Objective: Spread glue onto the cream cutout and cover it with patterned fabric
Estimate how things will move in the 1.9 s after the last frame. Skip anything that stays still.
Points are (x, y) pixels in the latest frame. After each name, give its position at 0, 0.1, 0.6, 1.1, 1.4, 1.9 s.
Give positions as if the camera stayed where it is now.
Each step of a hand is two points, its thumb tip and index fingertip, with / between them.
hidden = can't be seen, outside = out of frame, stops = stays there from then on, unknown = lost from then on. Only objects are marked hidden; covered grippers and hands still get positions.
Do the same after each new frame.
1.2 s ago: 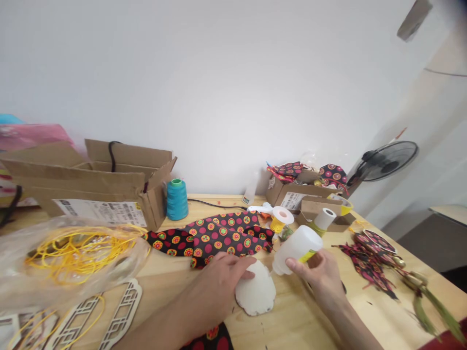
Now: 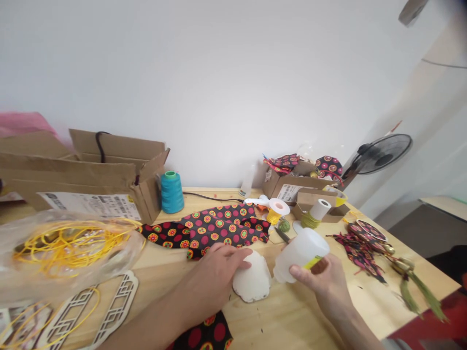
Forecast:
white glue bottle with yellow label: (300, 256) (301, 258) (296, 264) (295, 268) (290, 273) (289, 274)
left hand: (227, 272)/(252, 255) (227, 272)/(252, 255) (238, 268)/(252, 258) (238, 268)/(253, 260) (237, 268)/(253, 261) (235, 271)/(252, 259)
right hand: (290, 266)/(291, 256) (289, 268)/(292, 260) (286, 276)/(288, 265) (283, 281)/(284, 267) (277, 285)/(278, 269) (274, 284)/(272, 268)

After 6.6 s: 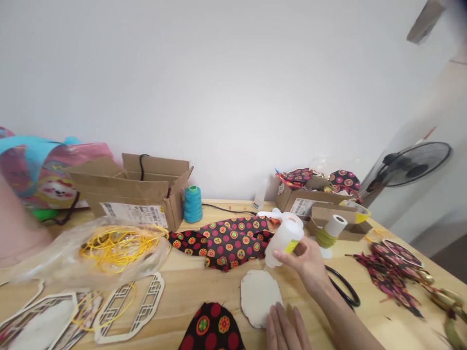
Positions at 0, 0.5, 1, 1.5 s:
white glue bottle with yellow label: (284, 241) (293, 250) (306, 255) (299, 256)
right hand: (271, 250)/(274, 242) (283, 256)/(286, 249) (301, 260)/(302, 251) (295, 265)/(297, 256)

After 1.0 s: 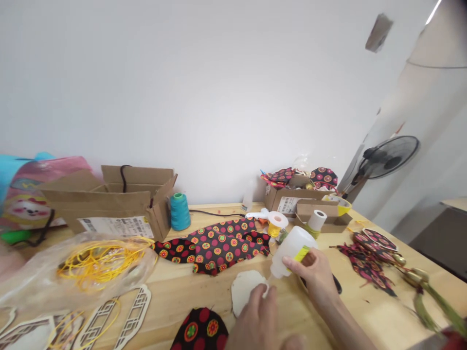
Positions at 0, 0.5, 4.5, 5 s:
white glue bottle with yellow label: (293, 252) (286, 254) (338, 243) (338, 243)
small black patterned fabric piece: (200, 332) (200, 332) (252, 301) (251, 298)
left hand: (271, 320)/(267, 288) (257, 327)/(253, 297) unknown
right hand: (283, 258)/(285, 249) (278, 263)/(281, 254) (268, 286)/(273, 300) (267, 284)/(272, 295)

